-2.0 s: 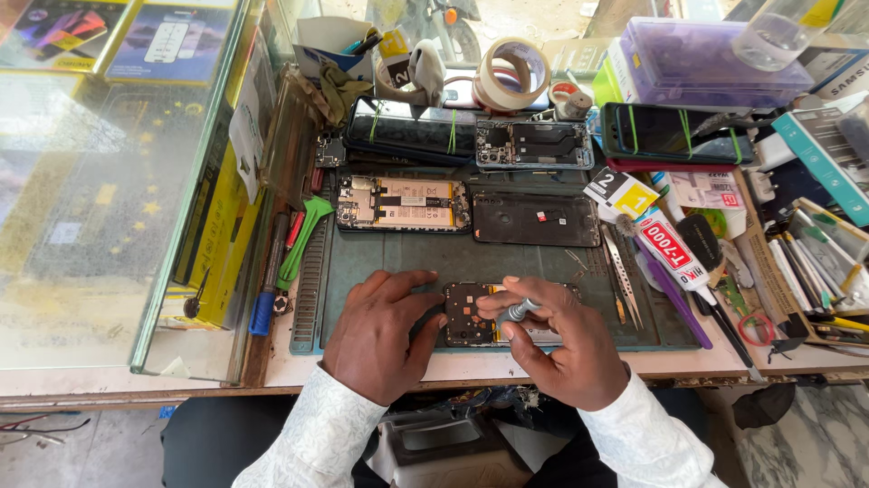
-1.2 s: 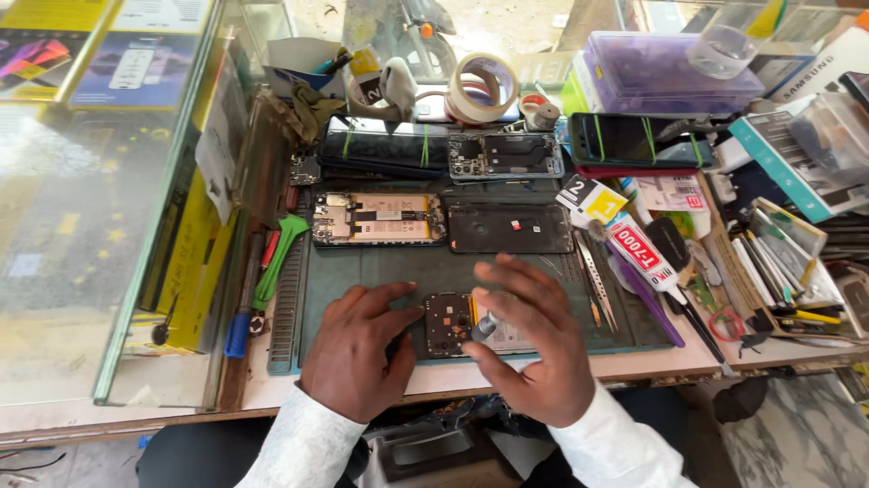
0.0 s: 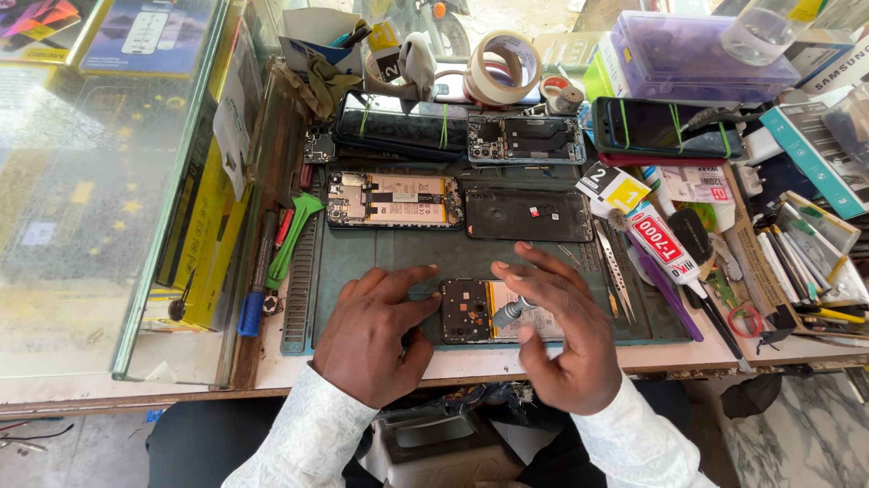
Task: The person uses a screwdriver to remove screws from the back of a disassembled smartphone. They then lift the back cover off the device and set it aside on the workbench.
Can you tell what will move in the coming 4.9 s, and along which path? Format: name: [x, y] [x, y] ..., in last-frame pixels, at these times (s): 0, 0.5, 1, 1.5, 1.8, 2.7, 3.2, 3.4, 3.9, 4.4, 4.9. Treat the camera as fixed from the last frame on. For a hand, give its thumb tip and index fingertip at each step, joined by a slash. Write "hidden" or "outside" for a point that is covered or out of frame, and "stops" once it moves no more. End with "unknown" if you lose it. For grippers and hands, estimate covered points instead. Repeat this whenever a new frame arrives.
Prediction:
grey precision screwdriver: [512, 312] [511, 310] [509, 309] [512, 311] [510, 310] [514, 302] [556, 255] [569, 210] [575, 189] [537, 281] [526, 288]
right hand: [527, 319]/[512, 279] [516, 319]/[518, 272] [522, 313]/[517, 270] [541, 308]/[517, 267] [524, 313]/[519, 271] [512, 321]/[522, 259] [545, 280]/[591, 203] [557, 221]/[564, 198] [565, 185]/[575, 179] [527, 295]/[548, 231] [510, 306]/[528, 247]

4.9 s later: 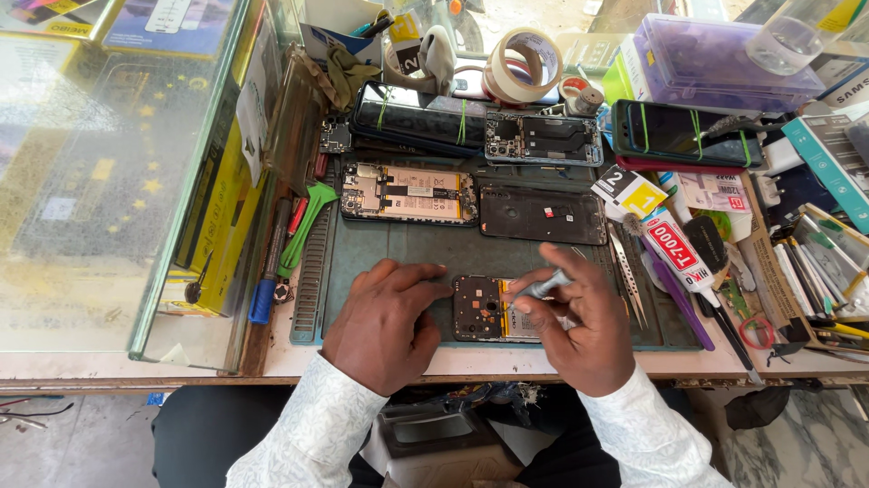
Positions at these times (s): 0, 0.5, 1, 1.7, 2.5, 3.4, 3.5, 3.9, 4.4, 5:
grey precision screwdriver: [540, 287] [628, 307] [638, 342] [647, 333] [665, 294] [587, 324] stops
opened smartphone with yellow-edged battery: [517, 309] [520, 312] [529, 310] [536, 297] [529, 284] [518, 284] [520, 283] [519, 286] [524, 285] [529, 285]
left hand: [421, 322]/[445, 290] [461, 357]/[456, 272] [462, 359]/[457, 272] [476, 302]/[449, 270] [476, 281]/[451, 276] stops
right hand: [523, 305]/[545, 246] [622, 322]/[610, 278] [587, 350]/[607, 298] [600, 326]/[622, 290] [721, 286]/[650, 279] [546, 317]/[550, 290] stops

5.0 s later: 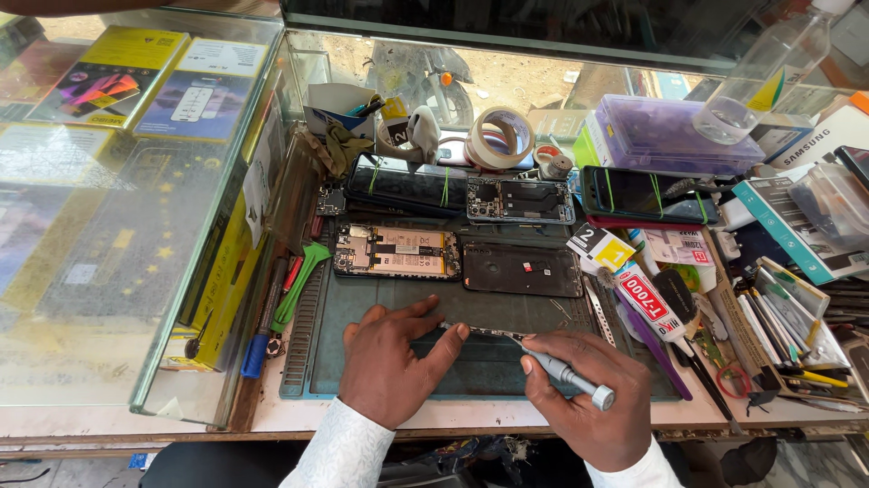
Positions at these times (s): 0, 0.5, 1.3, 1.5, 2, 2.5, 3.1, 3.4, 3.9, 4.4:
grey precision screwdriver: [565, 373] [563, 374] [609, 357] [612, 359] [611, 374] [613, 400] [602, 402] [614, 374] [619, 370] [624, 405]
opened smartphone with yellow-edged battery: [508, 333] [510, 334] [512, 335] [511, 337] [509, 349] [510, 359] [508, 361] [508, 353] [501, 347] [512, 350]
left hand: [464, 335]/[442, 327] [465, 335]/[442, 322] [462, 334]/[439, 322] [463, 339]/[437, 325] [462, 356]/[436, 321] [452, 383]/[437, 317] [448, 402]/[441, 321] [451, 401]/[438, 316] [459, 373]/[435, 296] [455, 365]/[450, 344]
right hand: [529, 365]/[533, 340] [527, 367]/[532, 341] [573, 348]/[584, 319] [579, 351]/[590, 322] [581, 368]/[587, 340] [586, 395]/[593, 361] [571, 395]/[571, 361] [590, 370]/[589, 343] [600, 367]/[592, 342] [602, 397]/[598, 369]

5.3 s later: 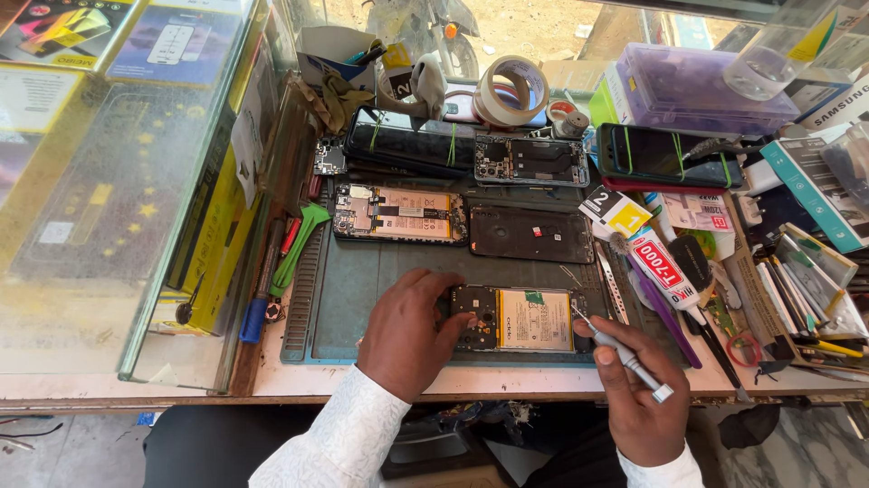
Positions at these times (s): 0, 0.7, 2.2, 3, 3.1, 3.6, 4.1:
grey precision screwdriver: [627, 358] [580, 335] [518, 301] stops
right hand: [601, 351]/[598, 322] [553, 344]/[556, 320] [533, 306]/[511, 265] [529, 311]/[504, 268] [539, 312]/[504, 269] [521, 313]/[506, 268] [528, 309]/[507, 265]

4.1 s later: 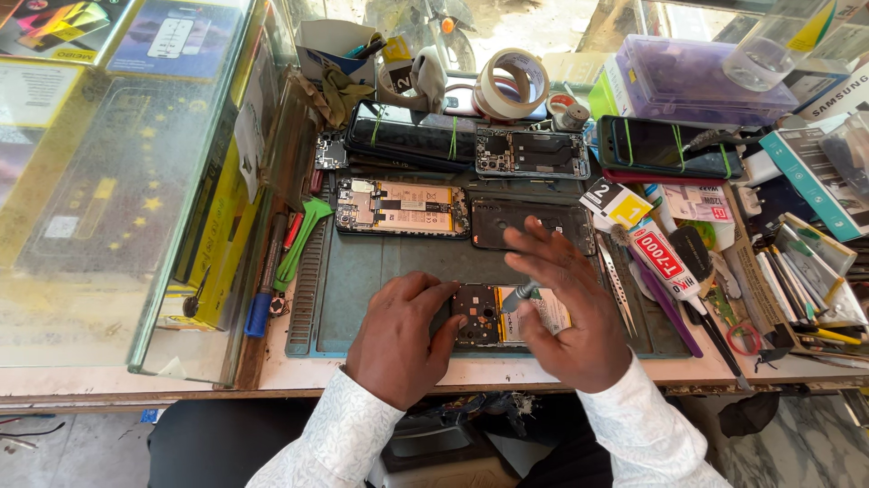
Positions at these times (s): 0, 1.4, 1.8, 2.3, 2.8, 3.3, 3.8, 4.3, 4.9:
grey precision screwdriver: [517, 297] [523, 300] [526, 292] [535, 282] [526, 290] [527, 289] [527, 282] [517, 285] [521, 279]
right hand: [530, 303]/[510, 259] [550, 310]/[509, 269] [525, 313]/[536, 240] [528, 302]/[543, 229] [521, 310]/[528, 244] [522, 309]/[529, 243] [518, 301]/[527, 236] [510, 302]/[503, 246] [510, 288]/[510, 240]

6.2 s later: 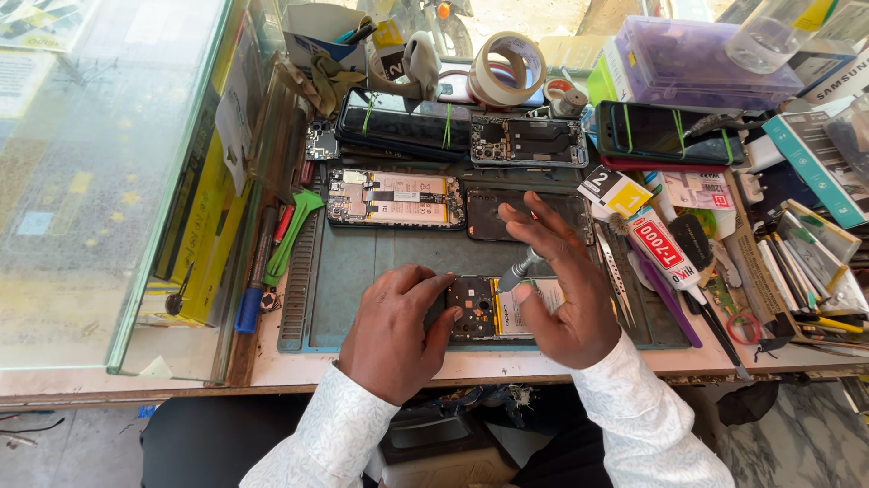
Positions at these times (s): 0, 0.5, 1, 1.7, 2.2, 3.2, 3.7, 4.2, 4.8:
grey precision screwdriver: [517, 272] [520, 268] [520, 268] [523, 269] [576, 209] [732, 151] hidden hidden hidden
right hand: [525, 285]/[513, 228] [518, 282]/[511, 230] [522, 284]/[505, 230] [521, 289]/[521, 218] [551, 223]/[565, 184] [727, 163]/[707, 169] unknown

